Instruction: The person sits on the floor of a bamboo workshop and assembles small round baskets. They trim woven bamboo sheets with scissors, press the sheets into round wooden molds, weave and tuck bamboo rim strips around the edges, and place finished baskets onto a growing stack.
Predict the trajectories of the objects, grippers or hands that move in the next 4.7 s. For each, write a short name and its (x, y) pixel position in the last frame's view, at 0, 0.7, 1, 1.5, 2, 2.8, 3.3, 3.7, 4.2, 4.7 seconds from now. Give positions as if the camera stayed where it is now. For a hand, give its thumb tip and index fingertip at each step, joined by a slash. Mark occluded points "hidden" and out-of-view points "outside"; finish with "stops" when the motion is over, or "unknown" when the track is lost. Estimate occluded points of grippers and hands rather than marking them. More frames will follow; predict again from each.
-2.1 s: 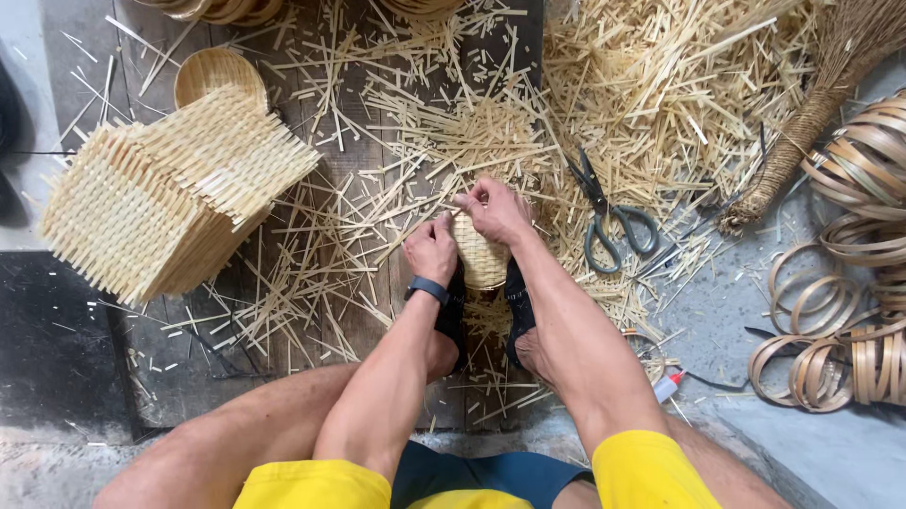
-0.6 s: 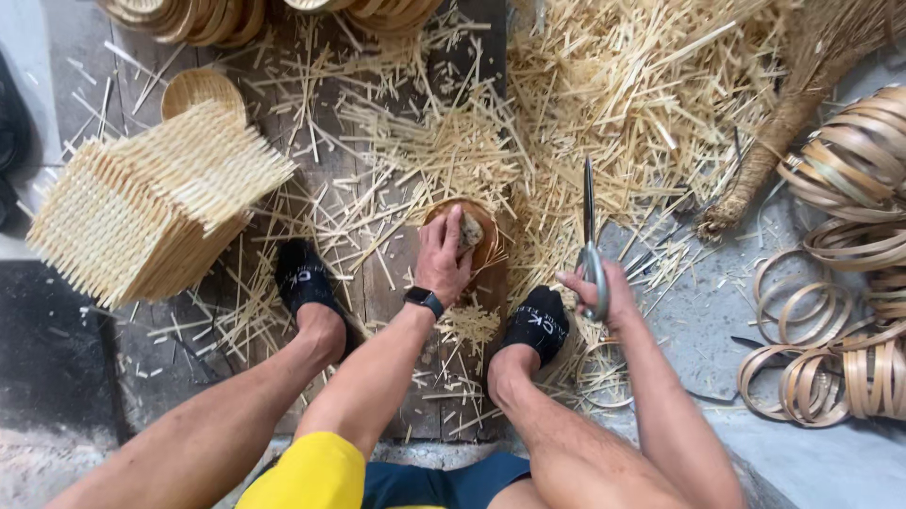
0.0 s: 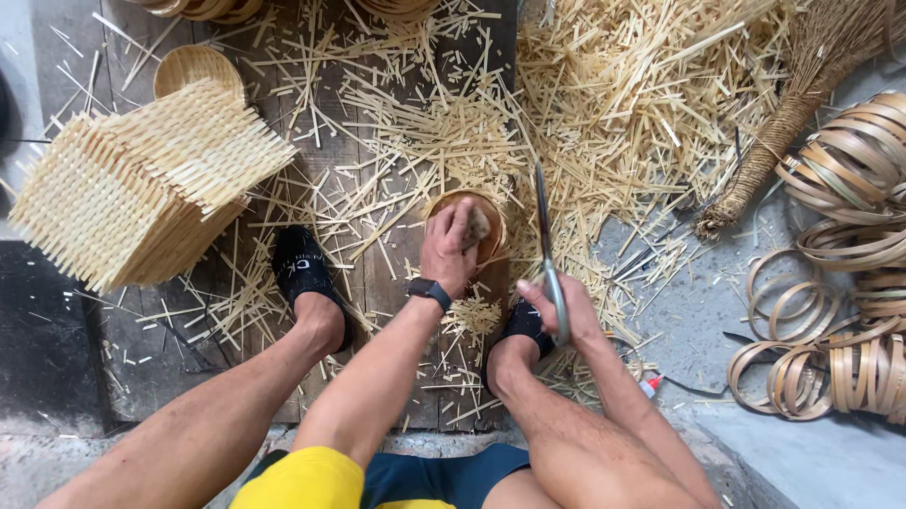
large metal scissors: (548, 262) (533, 237) (530, 231) (522, 231) (530, 233) (530, 234) (533, 236) (527, 233) (536, 225) (585, 203)
round wooden mold with handle: (471, 226) (470, 229) (470, 229) (461, 234) (460, 237) (456, 234) (456, 237) (454, 237) (458, 239) (462, 251)
woven bamboo basket piece: (467, 229) (466, 230) (467, 232) (458, 235) (456, 237) (452, 236) (453, 239) (451, 239) (453, 239) (462, 248)
left hand: (468, 244)/(467, 195) (475, 262)/(485, 218) (468, 264)/(487, 224) (468, 256)/(461, 210) (461, 266)/(470, 225) (459, 273)/(470, 228) (459, 257)/(450, 214) (457, 267)/(462, 222) (456, 271)/(474, 237) (449, 221)/(451, 211)
right hand: (525, 287)/(536, 300) (563, 254)/(576, 247) (548, 245)/(571, 237) (543, 243)/(563, 234) (553, 242)/(565, 236) (544, 245)/(566, 242) (550, 246)/(565, 237) (554, 242)/(563, 239) (561, 237)/(570, 244) (510, 248)/(517, 222)

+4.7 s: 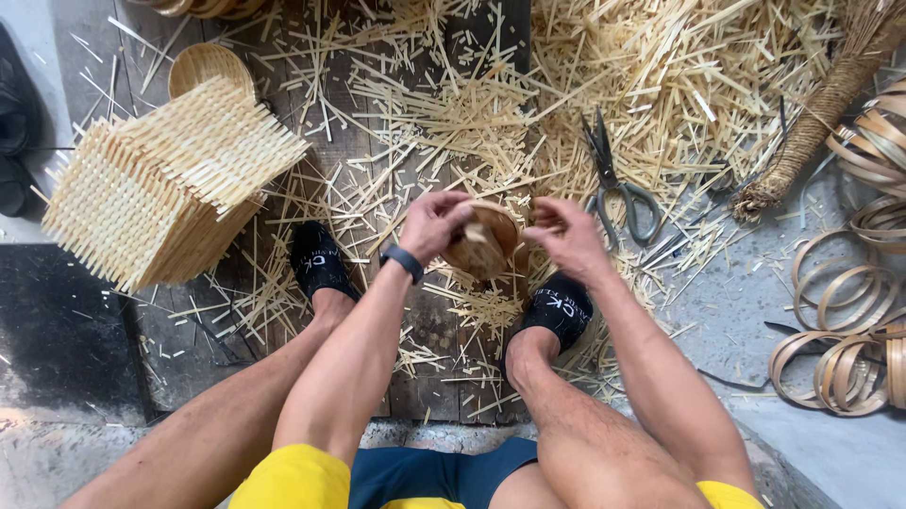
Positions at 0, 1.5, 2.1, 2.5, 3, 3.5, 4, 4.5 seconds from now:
round wooden mold with handle: (480, 240) (475, 243) (502, 249) (491, 237) (537, 238) (501, 236) (474, 224) (473, 224)
woven bamboo basket piece: (480, 238) (475, 246) (492, 238) (485, 221) (436, 124) outside outside hidden
left hand: (466, 211)/(468, 200) (458, 267)/(463, 262) (485, 218)/(486, 215) (473, 197)/(475, 200) (388, 90)/(393, 95) (481, 210)/(485, 226) (282, 165)/(277, 162) (273, 172)/(246, 167)
right hand: (530, 237)/(537, 209) (498, 266)/(500, 270) (485, 255)/(491, 254) (480, 247)/(491, 241) (552, 243)/(543, 235) (549, 228)/(512, 225) (513, 234)/(506, 238) (525, 241)/(518, 242)

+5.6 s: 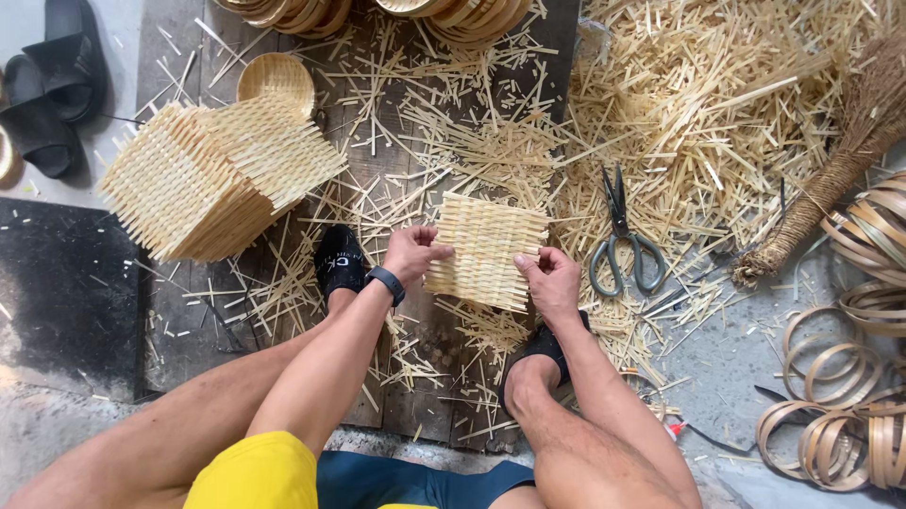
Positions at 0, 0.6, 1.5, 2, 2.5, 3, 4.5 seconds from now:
bunch of bamboo rim rings: (808, 443) (808, 443) (722, 341) (678, 324) stops
small bunch of bamboo rim rings: (828, 358) (828, 358) (828, 358) (821, 347) (724, 308) (701, 317) (701, 317)
single bamboo rim ring: hidden (634, 405) (634, 405) (634, 405) (634, 405) (642, 396) (484, 287)
left hand: (456, 246)/(443, 234) (416, 243)/(408, 229) (349, 227)/(337, 216) (340, 233)/(324, 216) (339, 230)/(324, 208) (349, 199)/(332, 176) (485, 204)/(469, 221)
right hand: (518, 259)/(527, 261) (515, 249)/(524, 243) (656, 337)/(670, 329) (755, 348)/(803, 351) (699, 336)/(720, 328) (662, 377)/(663, 372) (540, 222)/(558, 259)

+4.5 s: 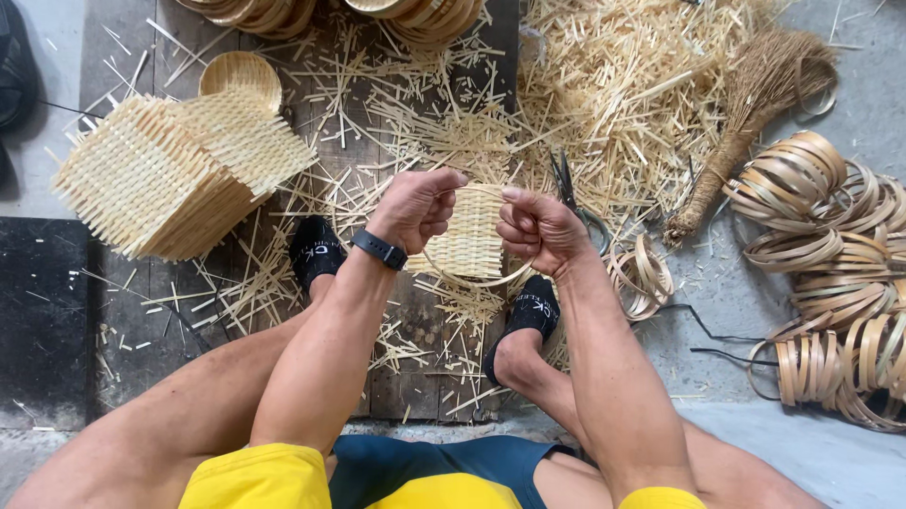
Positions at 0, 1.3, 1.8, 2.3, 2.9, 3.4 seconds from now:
single bamboo rim ring: (477, 236) (457, 230) (458, 230) (459, 230) (465, 231) (466, 225)
left hand: (463, 174)/(450, 191) (425, 216)/(419, 211) (427, 217)/(421, 208) (432, 211)/(424, 202) (474, 194)/(475, 190) (478, 192)/(473, 196)
right hand: (512, 188)/(530, 219) (489, 225)/(493, 217) (489, 222)/(494, 212) (492, 217)/(496, 223) (450, 259)/(451, 286) (480, 202)/(486, 211)

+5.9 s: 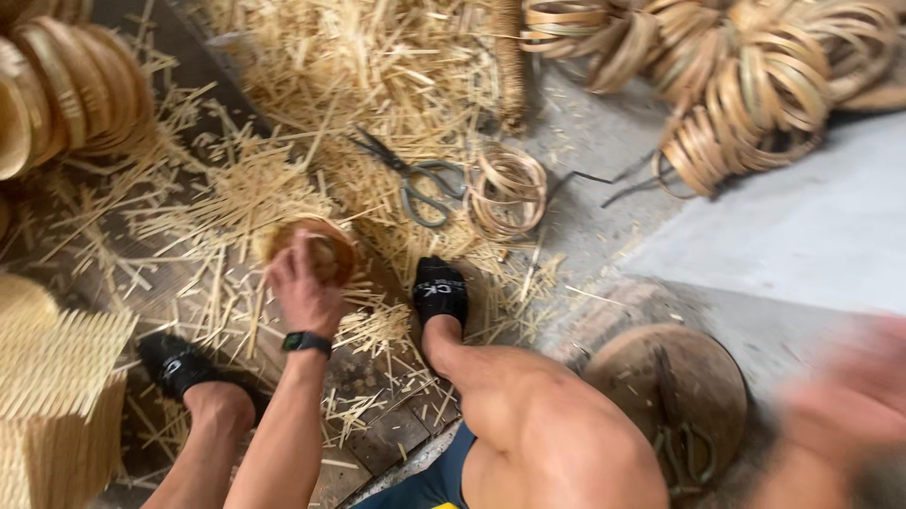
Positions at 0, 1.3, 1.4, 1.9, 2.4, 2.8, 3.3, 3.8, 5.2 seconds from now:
large metal scissors: (406, 174) (404, 219) (401, 217) (389, 221) (383, 222) (378, 224) (374, 225) (381, 227) (392, 214)
round wooden mold with handle: (317, 254) (341, 260) (341, 262) (337, 262) (337, 264) (335, 268) stops
woven bamboo basket piece: (304, 252) (334, 262) (335, 264) (330, 263) (331, 268) (329, 271) (322, 268) stops
left hand: (317, 283)/(301, 234) (364, 277)/(320, 250) (363, 280)/(322, 249) (359, 271)/(304, 255) (349, 279)/(311, 250) (339, 292)/(319, 247) (360, 275)/(322, 243) (357, 289)/(335, 246) (346, 296)/(339, 259)
right hand: (705, 288)/(730, 268) (424, 211)/(432, 199) (420, 221)/(430, 199) (411, 221)/(417, 200) (413, 218)/(414, 200) (408, 216)/(409, 202) (408, 215)/(406, 202) (414, 215)/(414, 203) (424, 206)/(428, 200)

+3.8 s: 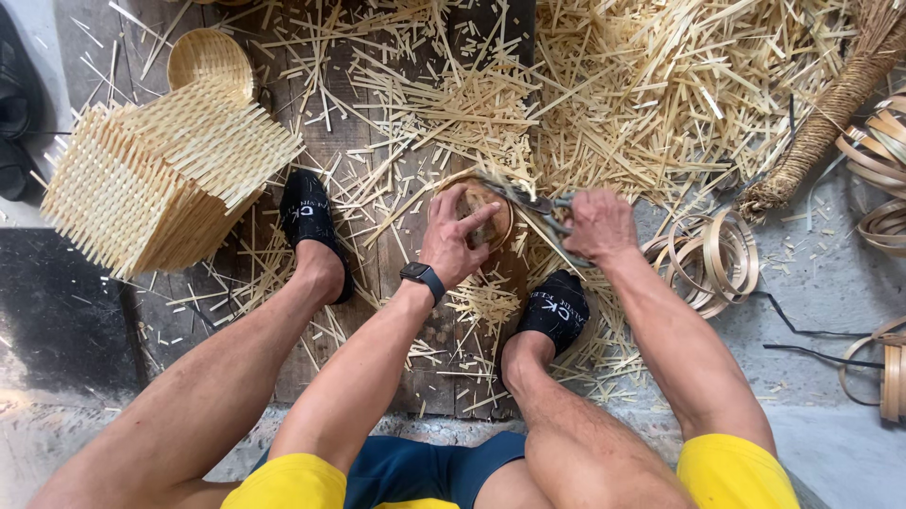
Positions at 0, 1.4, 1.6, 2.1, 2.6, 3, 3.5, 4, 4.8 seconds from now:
large metal scissors: (542, 211) (560, 206) (596, 185) (612, 180) stops
round wooden mold with handle: (478, 215) (476, 220) (477, 222) (482, 247) (485, 231) (481, 234) (479, 236) (512, 228) (523, 239)
woven bamboo basket piece: (474, 215) (473, 220) (474, 222) (483, 241) (484, 235) (481, 236) (479, 238) (497, 211) outside
single bamboo rim ring: hidden hidden hidden (483, 238) (484, 234) (481, 234) (479, 236) (497, 211) outside
left hand: (480, 249)/(495, 201) (471, 251)/(493, 217) (466, 256)/(492, 214) (479, 202)/(479, 196) (450, 212)/(456, 212) (450, 235)/(456, 236) (451, 250)/(454, 240) (489, 207)/(490, 193) (403, 75)/(412, 107)
right hand: (576, 220)/(586, 210) (591, 218)/(599, 216) (601, 217)/(630, 207) (512, 232)/(515, 221) (521, 238)/(520, 241) (509, 241)/(513, 247) (506, 251)/(507, 253) (498, 242)/(515, 230) (541, 240)/(534, 217)

